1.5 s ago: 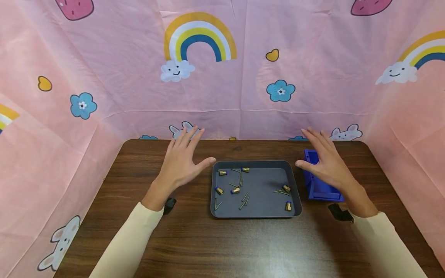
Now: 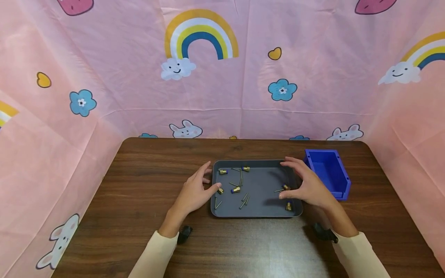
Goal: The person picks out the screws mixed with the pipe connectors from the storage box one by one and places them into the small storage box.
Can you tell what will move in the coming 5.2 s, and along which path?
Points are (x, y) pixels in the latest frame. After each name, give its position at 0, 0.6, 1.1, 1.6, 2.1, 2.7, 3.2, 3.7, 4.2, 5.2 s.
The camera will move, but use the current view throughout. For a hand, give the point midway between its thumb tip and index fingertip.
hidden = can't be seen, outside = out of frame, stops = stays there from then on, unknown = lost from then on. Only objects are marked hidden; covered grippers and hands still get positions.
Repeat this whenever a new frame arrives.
thin brass screw: (279, 191) (279, 191) (279, 191) (279, 191) (279, 191) (278, 192) (276, 190) (278, 185) (278, 182) (296, 168)
right hand: (272, 179) (269, 185) (270, 182) (270, 186) (271, 187) (273, 189) (271, 188) (272, 187) (273, 183) (291, 169)

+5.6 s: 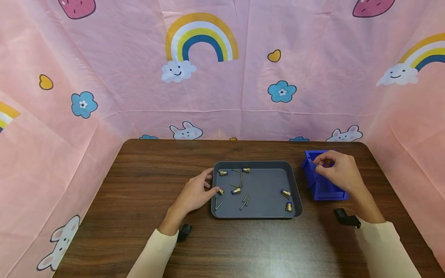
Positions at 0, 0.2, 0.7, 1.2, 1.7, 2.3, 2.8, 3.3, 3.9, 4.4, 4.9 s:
right hand: (309, 165) (313, 164) (316, 163) (315, 164) (316, 164) (313, 164) (305, 165) (294, 168) (283, 176) (277, 188) (278, 193)

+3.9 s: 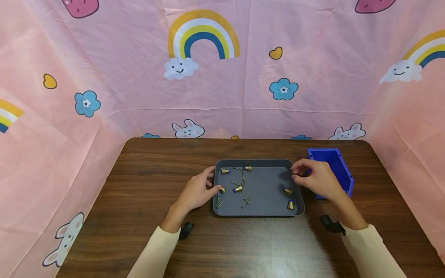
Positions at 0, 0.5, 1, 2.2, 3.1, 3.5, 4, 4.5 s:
right hand: (285, 174) (279, 186) (279, 192) (278, 193) (279, 193) (279, 193) (280, 191) (278, 187)

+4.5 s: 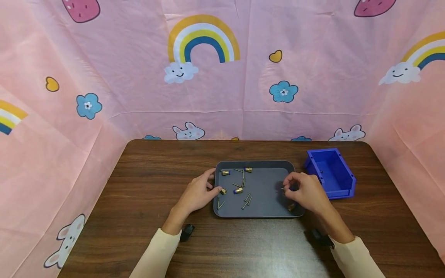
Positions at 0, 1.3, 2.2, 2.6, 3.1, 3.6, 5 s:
thin brass screw: (284, 188) (304, 170) (325, 162) (327, 161) (325, 160) hidden hidden
right hand: (278, 189) (298, 171) (319, 163) (320, 162) (318, 161) (317, 159) (281, 167)

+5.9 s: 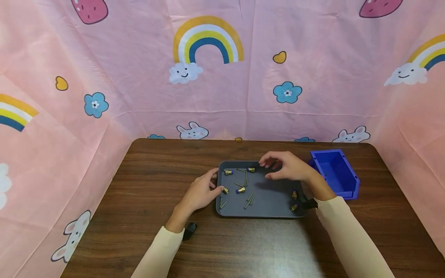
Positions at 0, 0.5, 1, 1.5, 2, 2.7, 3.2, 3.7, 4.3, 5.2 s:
thin brass screw: (250, 198) (250, 198) (250, 198) (250, 198) (250, 198) (249, 199) (248, 197) (249, 193) (262, 181) (276, 172)
right hand: (256, 170) (247, 178) (244, 190) (243, 195) (244, 197) (245, 197) (245, 194) (248, 190) (258, 182) (271, 173)

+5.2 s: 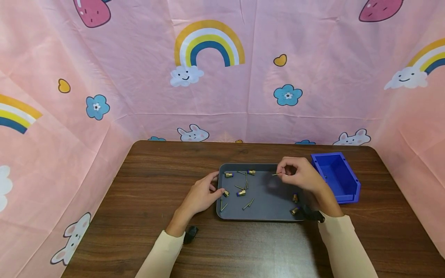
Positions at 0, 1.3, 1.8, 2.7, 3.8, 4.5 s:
thin brass screw: (277, 175) (319, 164) (332, 166) (335, 168) hidden hidden
right hand: (272, 176) (313, 165) (327, 166) (332, 166) (320, 161) (291, 165)

